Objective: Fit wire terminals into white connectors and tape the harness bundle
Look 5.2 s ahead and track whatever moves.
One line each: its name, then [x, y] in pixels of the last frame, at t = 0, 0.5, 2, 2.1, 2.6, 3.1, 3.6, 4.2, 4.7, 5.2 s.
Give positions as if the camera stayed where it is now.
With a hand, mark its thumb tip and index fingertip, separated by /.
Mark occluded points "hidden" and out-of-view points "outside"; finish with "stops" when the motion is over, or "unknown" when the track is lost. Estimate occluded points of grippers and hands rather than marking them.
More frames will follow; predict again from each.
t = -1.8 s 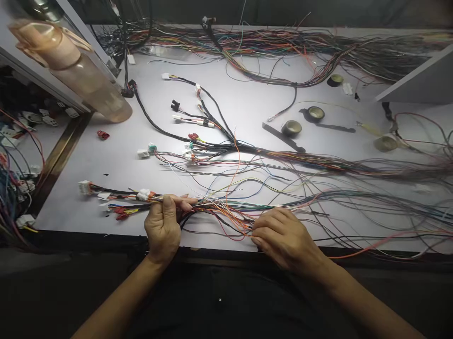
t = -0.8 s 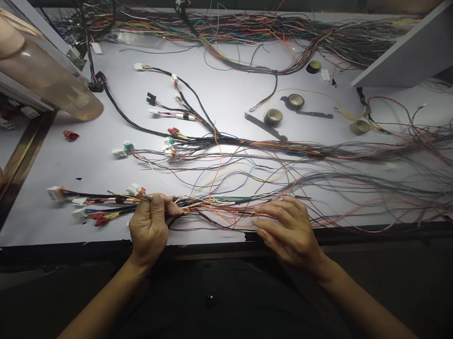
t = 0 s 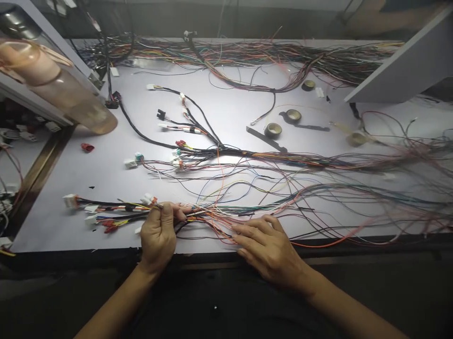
multicolored wire harness with loose strands: [219, 217] [213, 218] [216, 210] [213, 215] [205, 222] [205, 213] [211, 215] [212, 208] [215, 212] [226, 210]
right hand: [241, 248]/[233, 239] [232, 227]/[222, 221] [206, 181]/[211, 182] [203, 185]/[209, 186] [200, 201]/[200, 202] [174, 190]/[181, 202] [185, 177]/[184, 187] [212, 178]/[214, 189] [233, 189]/[230, 199] [267, 194]/[260, 189]

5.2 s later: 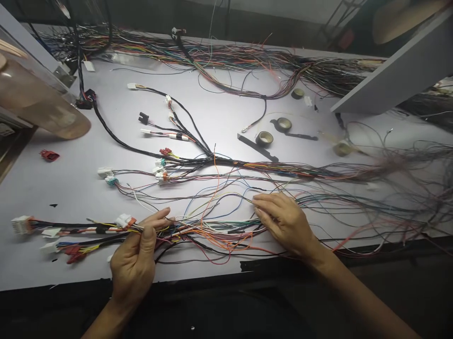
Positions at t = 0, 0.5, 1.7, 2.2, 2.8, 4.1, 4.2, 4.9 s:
multicolored wire harness with loose strands: [216, 232] [211, 237] [208, 232] [199, 244] [203, 236] [194, 235] [195, 233] [212, 235]
left hand: [153, 227]/[168, 223] [139, 228]/[155, 226] [136, 215]/[147, 216] [159, 216]/[165, 216] [161, 265]/[134, 221] [74, 268]/[80, 264] [75, 268]/[79, 264] [168, 238]/[173, 220]
right hand: [259, 210]/[252, 204] [263, 222]/[261, 225] [265, 224]/[261, 221] [195, 253]/[186, 227] [160, 227]/[161, 232] [171, 220]/[179, 226] [173, 220]/[181, 224] [162, 234]/[164, 234]

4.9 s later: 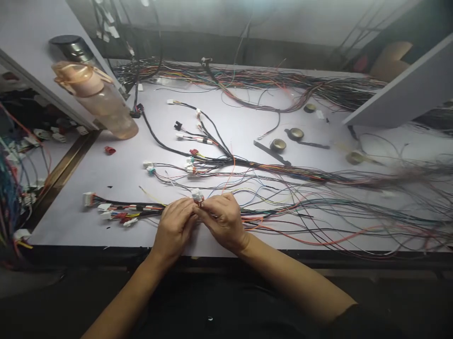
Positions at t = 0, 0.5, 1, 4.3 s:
left hand: [196, 217]/[201, 203] [199, 211]/[203, 207] [192, 205]/[198, 202] [194, 204]/[195, 201]
right hand: [197, 208]/[196, 209] [195, 218]/[190, 203] [238, 237]/[230, 225] [257, 254]/[245, 264]

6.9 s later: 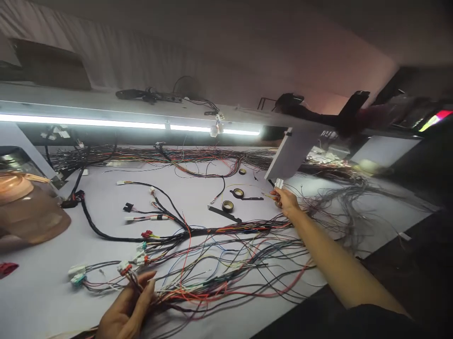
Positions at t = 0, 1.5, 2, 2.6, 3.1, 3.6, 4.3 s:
multicolored wire harness with loose strands: [195, 294] [297, 237] stops
large white plastic connector: [279, 185] [333, 217] [389, 201] [386, 188] [375, 187] [372, 191] [373, 192]
right hand: [276, 190]/[275, 190] [332, 225]/[328, 234] [394, 206]/[385, 216] [390, 188]/[382, 197] [377, 188]/[374, 195] [376, 192]/[376, 196] [376, 193]/[376, 196]

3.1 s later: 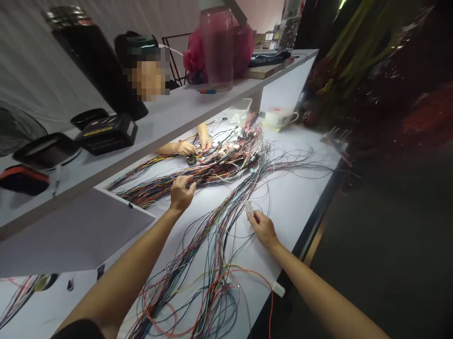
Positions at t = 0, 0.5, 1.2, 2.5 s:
left hand: [194, 184]/[194, 178] [196, 153]/[198, 150] [191, 157]/[191, 154] [191, 176]/[193, 172]

